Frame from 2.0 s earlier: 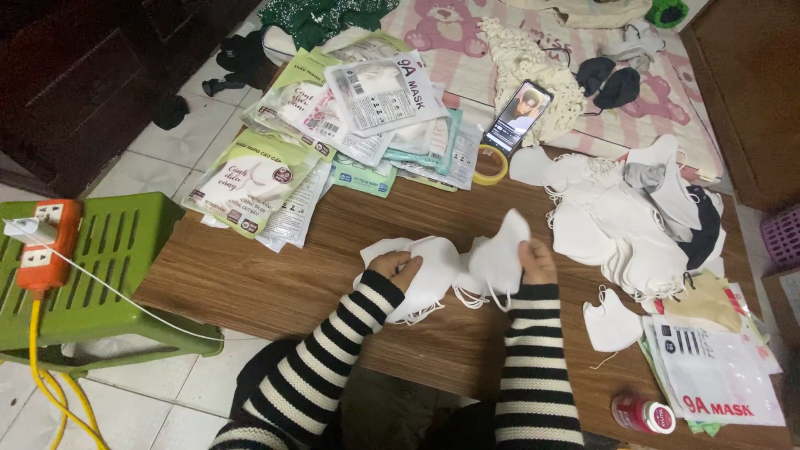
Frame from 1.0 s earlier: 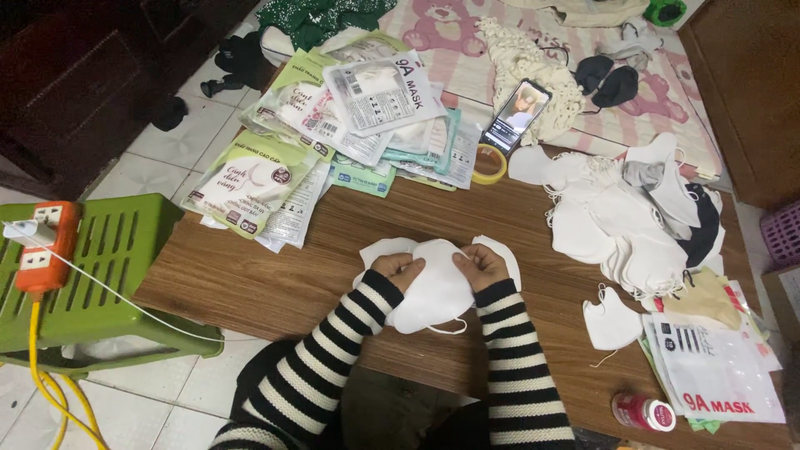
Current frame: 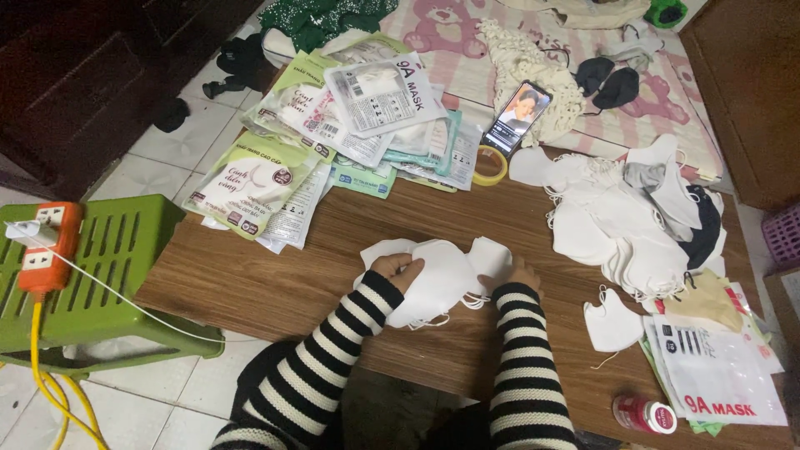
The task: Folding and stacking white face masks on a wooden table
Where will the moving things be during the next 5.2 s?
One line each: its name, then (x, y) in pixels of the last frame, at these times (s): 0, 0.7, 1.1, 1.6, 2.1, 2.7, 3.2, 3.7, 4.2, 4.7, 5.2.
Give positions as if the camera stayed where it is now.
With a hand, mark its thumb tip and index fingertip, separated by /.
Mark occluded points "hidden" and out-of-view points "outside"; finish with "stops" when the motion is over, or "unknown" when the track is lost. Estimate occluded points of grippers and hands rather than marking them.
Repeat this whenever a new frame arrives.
white face mask: (489, 261) (488, 261) (487, 262) (489, 263) (487, 260) (491, 254) (433, 273) (430, 275) (431, 283) (427, 281) (422, 279)
white face mask: hidden hidden hidden hidden hidden hidden (501, 260) (484, 265) (484, 267) (487, 262) (496, 252)
right hand: (483, 275)/(514, 258) (482, 275)/(510, 259) (482, 276)/(508, 261) (482, 277)/(510, 260) (495, 268)/(507, 262) (501, 254)/(511, 236) (443, 278)/(453, 244) (489, 264)/(505, 256) (493, 277)/(515, 268) (513, 261)/(523, 261) (516, 246)/(515, 243)

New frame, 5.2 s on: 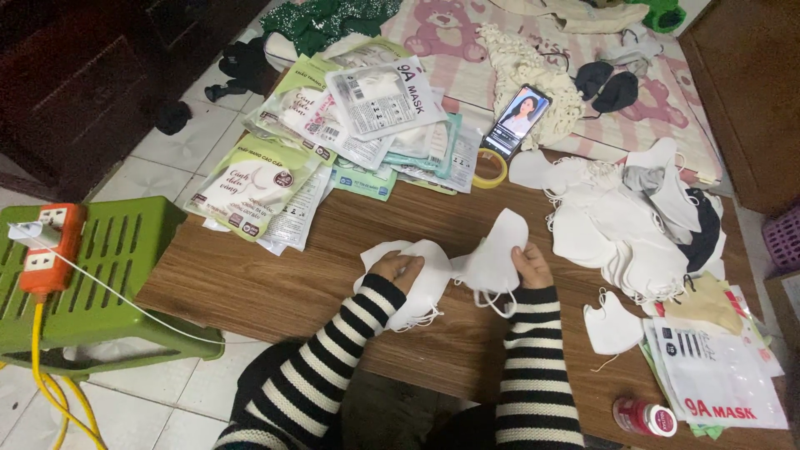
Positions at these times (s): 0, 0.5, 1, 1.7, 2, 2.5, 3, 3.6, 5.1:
stack of folded white masks: (422, 280) (426, 285) (427, 274) (425, 263) (420, 261) (432, 280) (427, 268) (371, 221) (403, 244)
loose pile of white masks: (410, 309) (410, 309) (410, 309) (410, 309) (410, 309) (410, 309) (410, 309) (409, 283) (474, 269)
white face mask: (496, 254) (428, 286) (427, 274) (425, 262) (419, 259) hidden hidden hidden hidden
white face mask: (465, 267) (465, 267) (486, 263) (490, 240) (463, 269) (418, 279) (401, 267) (357, 218) (391, 233)
left hand: (421, 260)/(420, 261) (422, 264)/(423, 265) (413, 257)/(414, 270) (408, 252)/(410, 248) (403, 248)/(406, 248) (414, 255)/(420, 269) (405, 248)/(410, 258) (340, 216)/(345, 210) (375, 231)/(383, 227)
right hand: (516, 248)/(515, 244) (458, 263)/(464, 259) (494, 271)/(521, 264) (516, 247)/(528, 237) (491, 258)/(495, 231) (454, 270)/(457, 245) (446, 256)/(452, 241) (383, 302)/(388, 276) (494, 272)/(529, 263)

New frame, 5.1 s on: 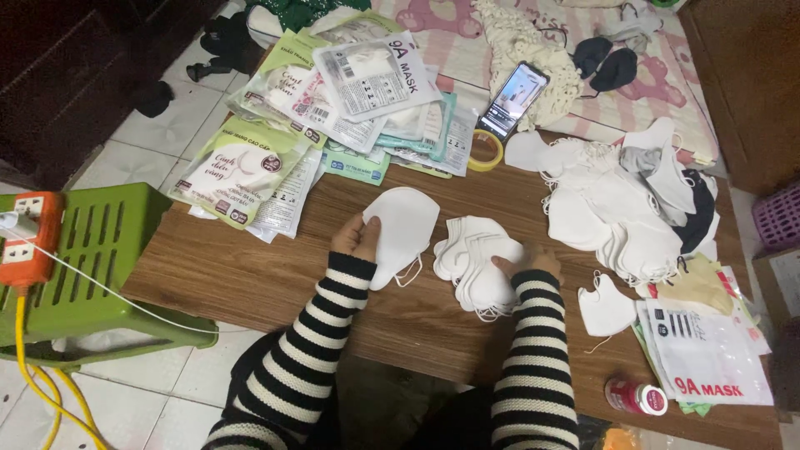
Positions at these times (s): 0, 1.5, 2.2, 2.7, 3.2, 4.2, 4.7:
stack of folded white masks: (400, 230) (402, 234) (403, 237) (419, 250) (425, 274) (415, 249) (424, 268)
white face mask: (490, 271) (490, 271) (486, 271) (437, 275) (426, 276) (416, 249) hidden
white face mask: hidden hidden hidden hidden hidden (492, 266) (428, 272)
left hand: (372, 217)/(380, 212) (376, 219)/(383, 217) (380, 220)/(385, 217) (406, 240)/(409, 240) (420, 247)/(420, 262) (403, 235)/(404, 229) (412, 246)/(417, 245)
right hand: (492, 257)/(526, 248) (497, 257)/(525, 249) (509, 246)/(517, 241) (464, 249)/(469, 241) (447, 249)/(452, 240) (505, 251)/(521, 250) (444, 259)/(453, 253)

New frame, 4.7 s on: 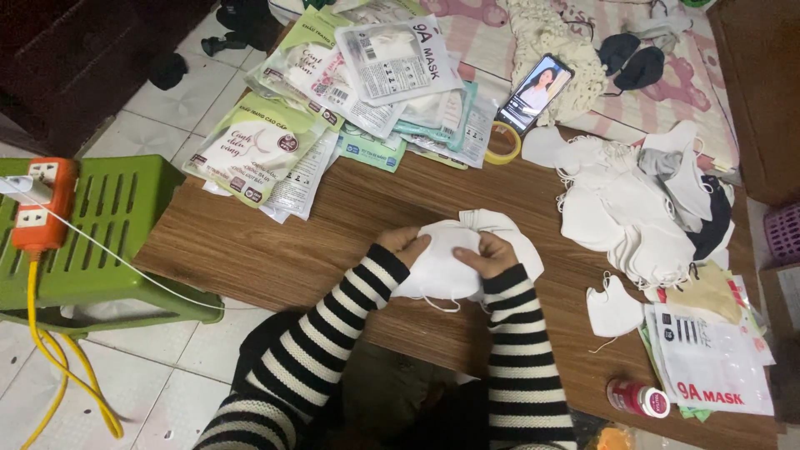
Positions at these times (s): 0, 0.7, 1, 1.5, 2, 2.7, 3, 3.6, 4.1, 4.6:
stack of folded white masks: (435, 260) (433, 238) (434, 240) (433, 238) (434, 238) (438, 257) (439, 266) (440, 253) stops
white face mask: (439, 264) (433, 238) (434, 240) (433, 238) (434, 238) hidden hidden hidden hidden hidden
white face mask: hidden (496, 263) (496, 263) (496, 263) (497, 265) (442, 275) (439, 271) (440, 253) stops
left hand: (424, 237)/(429, 236) (418, 227)/(421, 221) (421, 229)/(420, 222) (419, 230)/(421, 224) (419, 229)/(419, 222) (431, 245)/(434, 244) (431, 243)/(434, 248) (427, 240)/(428, 235) stops
right hand: (456, 252)/(466, 247) (499, 248)/(520, 236) (495, 255)/(526, 242) (496, 253)/(530, 243) (505, 250)/(528, 244) (454, 256)/(461, 249) (451, 249)/(457, 244) (487, 251)/(520, 234) (496, 259)/(527, 244) (495, 260)/(531, 243)

